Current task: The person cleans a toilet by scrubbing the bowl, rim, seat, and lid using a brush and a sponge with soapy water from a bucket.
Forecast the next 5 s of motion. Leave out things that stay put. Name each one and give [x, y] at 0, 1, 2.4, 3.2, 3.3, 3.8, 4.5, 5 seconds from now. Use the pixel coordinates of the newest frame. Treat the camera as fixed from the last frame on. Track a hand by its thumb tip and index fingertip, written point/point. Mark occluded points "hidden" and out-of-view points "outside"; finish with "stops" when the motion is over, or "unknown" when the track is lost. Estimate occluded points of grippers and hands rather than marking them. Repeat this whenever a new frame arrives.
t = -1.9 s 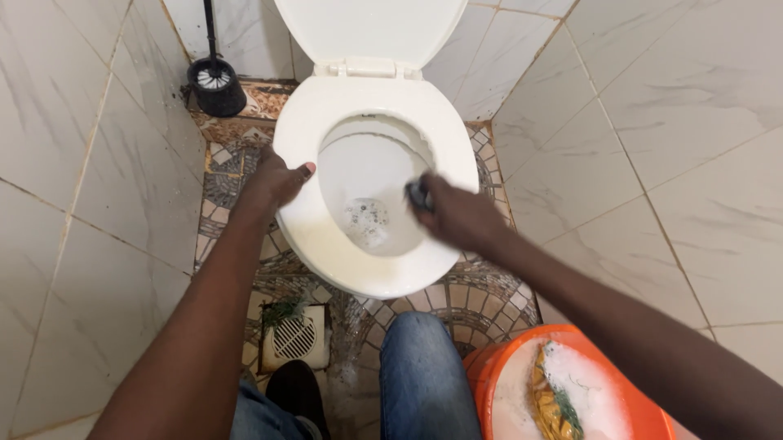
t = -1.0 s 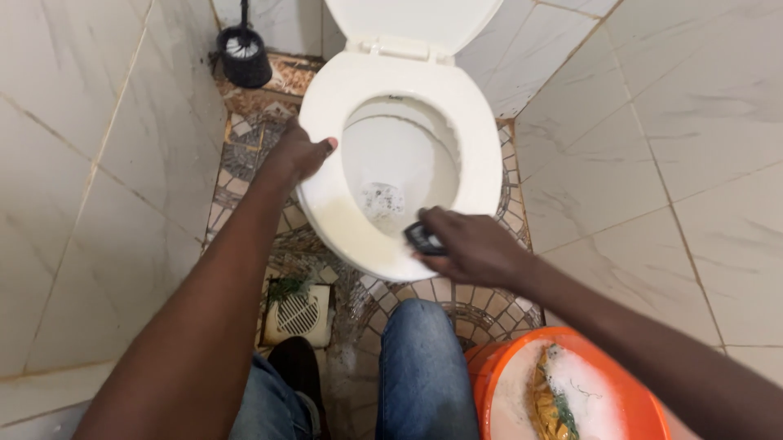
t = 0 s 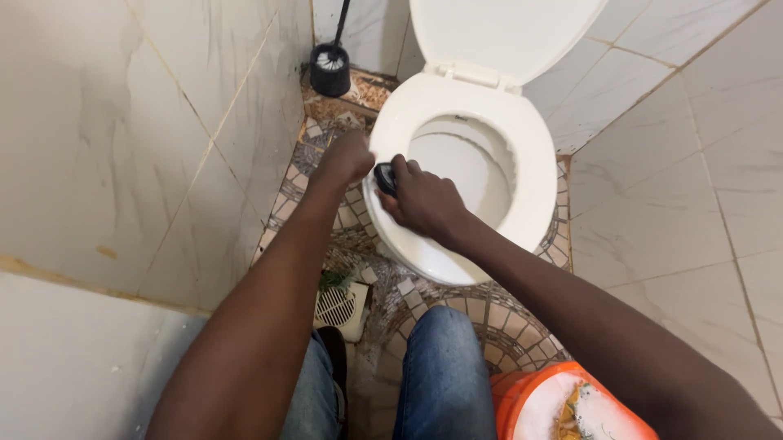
black scrub brush with white bristles: [387, 178] [382, 121] [396, 79] [372, 103] [369, 96] [386, 173] [357, 212] [364, 213]
left hand: [377, 155]/[370, 151] [387, 149]/[370, 103] [407, 100]/[407, 66] [375, 126]/[379, 89] [372, 130]/[380, 93] [393, 183]/[400, 154] [378, 219]/[347, 184] [376, 222]/[349, 187]
right hand: [380, 193]/[400, 174] [502, 177]/[547, 159] [506, 181]/[558, 151] [528, 164]/[555, 152] [529, 166]/[554, 153] [533, 165]/[553, 157] [533, 174]/[549, 174] [536, 196]/[543, 199]

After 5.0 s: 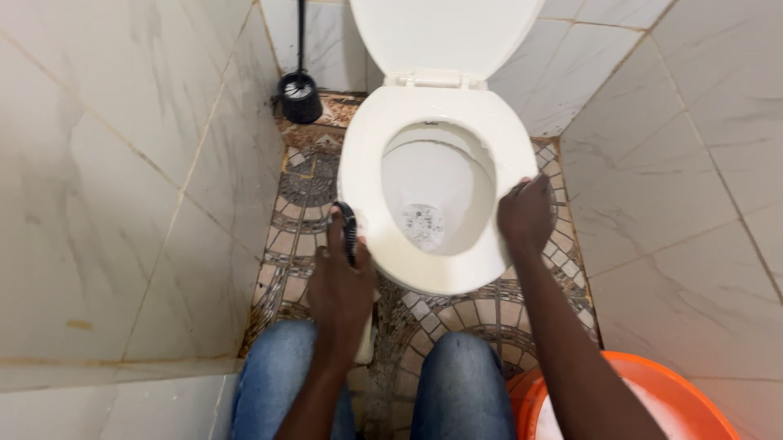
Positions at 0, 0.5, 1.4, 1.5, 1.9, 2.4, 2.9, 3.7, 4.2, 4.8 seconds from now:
black scrub brush with white bristles: [346, 232] [378, 211] [525, 189] [537, 171] [498, 189] [511, 189] [603, 301] [608, 360] [586, 411] [665, 322]
yellow and green scouring sponge: [617, 416] [617, 416] [617, 416] [617, 416] [617, 416] [617, 416] [617, 416] [608, 430] [669, 421] [698, 367]
left hand: [359, 239]/[327, 208] [361, 211]/[349, 194] [370, 194]/[330, 181] [365, 196]/[329, 181] [357, 190]/[330, 179] [369, 181]/[332, 164] [618, 331]/[594, 267] [616, 399]/[577, 335] [607, 406]/[591, 380] [697, 339]/[690, 312]
right hand: [523, 180]/[532, 182] [422, 262]/[458, 244] [507, 210]/[542, 186] [526, 177]/[562, 158] [495, 203]/[521, 177] [495, 208]/[531, 180] [655, 320]/[597, 287] [598, 405]/[597, 384] [705, 426]/[695, 412] [682, 359]/[689, 336]

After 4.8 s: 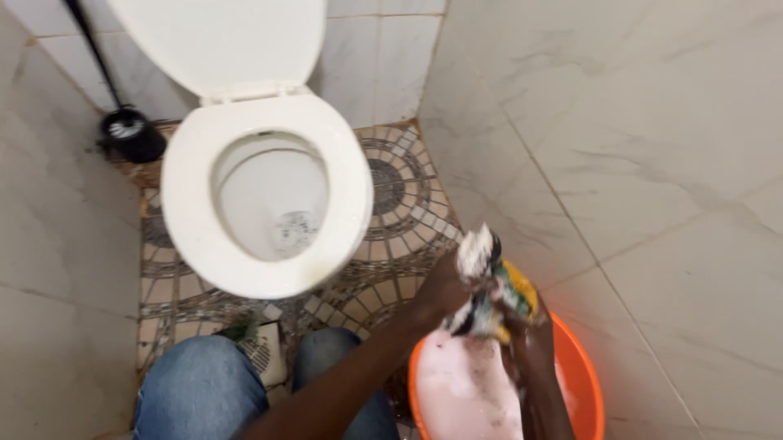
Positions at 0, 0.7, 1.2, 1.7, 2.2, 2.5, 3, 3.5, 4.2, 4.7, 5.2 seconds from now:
black scrub brush with white bristles: [477, 271] [197, 76] [156, 36] [106, 63] [137, 0] [113, 6] outside outside [122, 41] [135, 52] [130, 50]
yellow and green scouring sponge: [508, 301] outside outside outside [265, 16] [247, 15] outside outside outside outside outside
left hand: [496, 279]/[496, 256] [219, 69]/[194, 66] [174, 21]/[151, 27] [118, 40]/[91, 49] outside outside outside outside [127, 20]/[115, 36] [116, 29]/[133, 31] [106, 24]/[133, 22]
right hand: [495, 298]/[503, 277] outside [250, 52]/outside [261, 58]/outside [282, 49]/[268, 7] [276, 29]/[269, 2] outside outside outside outside outside

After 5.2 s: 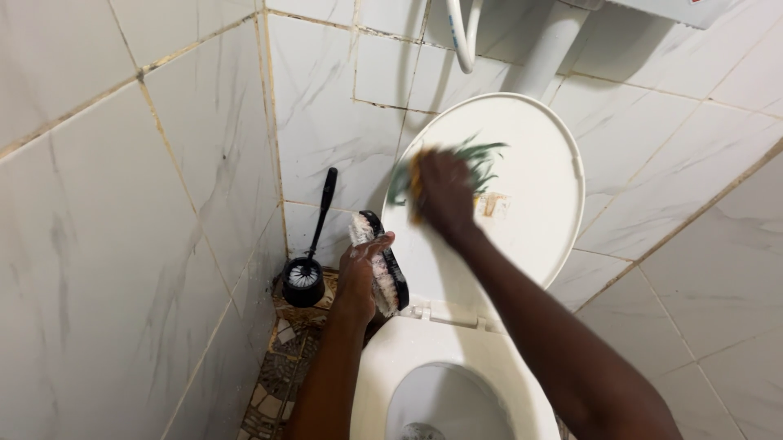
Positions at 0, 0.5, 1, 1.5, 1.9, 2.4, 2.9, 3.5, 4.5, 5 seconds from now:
black scrub brush with white bristles: [382, 263] [381, 260] [382, 259] [386, 268] [459, 292] [584, 438] outside [577, 370] [511, 133] [421, 174]
yellow and green scouring sponge: [434, 178] [468, 177] [459, 235] [497, 282] [493, 313] outside outside hidden hidden hidden
left hand: [378, 241]/[394, 239] [387, 237]/[393, 239] [388, 236]/[397, 239] [391, 244]/[398, 243] [467, 271]/[470, 270] [597, 414]/[599, 412] outside [595, 362]/[579, 346] [384, 183]/[383, 186] [384, 182]/[390, 183]
right hand: [414, 187]/[422, 160] [456, 207]/[457, 161] [448, 272]/[431, 242] [484, 290]/[490, 272] [474, 325]/[472, 304] [688, 427]/[675, 429] outside [595, 398]/[580, 372] [488, 165]/[512, 125] [422, 204]/[398, 162]

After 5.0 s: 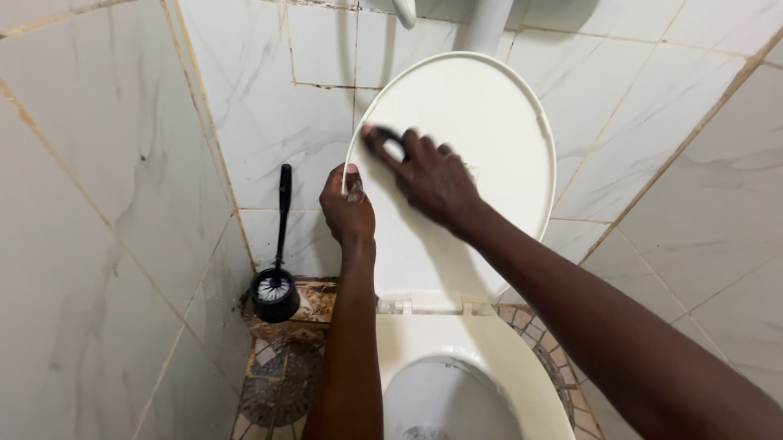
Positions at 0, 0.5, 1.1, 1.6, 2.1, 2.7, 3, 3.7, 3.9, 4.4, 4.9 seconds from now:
black scrub brush with white bristles: [391, 147] [416, 178] [445, 246] [460, 238] [476, 218] [449, 236] [407, 186] [385, 256] [393, 248] [396, 260] [381, 187]
left hand: [353, 164]/[360, 166] [349, 179]/[366, 198] [363, 205]/[351, 182] [361, 193]/[362, 188] [364, 205]/[360, 195] [358, 208]/[359, 202] [352, 207]/[354, 205] [314, 212]/[350, 210] [324, 209]/[356, 212] [324, 207]/[352, 209] [350, 210]/[357, 207]
right hand: [398, 181]/[363, 135] [430, 207]/[406, 162] [445, 269]/[420, 232] [476, 258]/[478, 209] [459, 250]/[453, 204] [459, 257]/[465, 208] [420, 220]/[397, 173] [410, 263]/[362, 244] [415, 263]/[370, 247] [414, 270]/[370, 256] [395, 205]/[356, 173]

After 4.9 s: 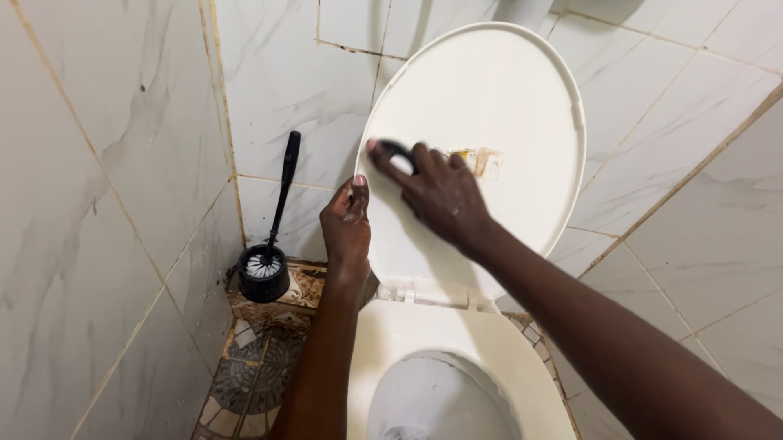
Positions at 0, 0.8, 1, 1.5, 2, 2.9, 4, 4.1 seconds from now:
black scrub brush with white bristles: [398, 159] [530, 242] [574, 154] [571, 187] [543, 257] [448, 286] [492, 301] [493, 290]
right hand: [410, 182]/[373, 139] [536, 259]/[531, 217] [569, 191]/[573, 138] [562, 227]/[571, 173] [557, 284]/[531, 240] [465, 314]/[426, 270] [503, 332]/[472, 279] [507, 327]/[477, 273]

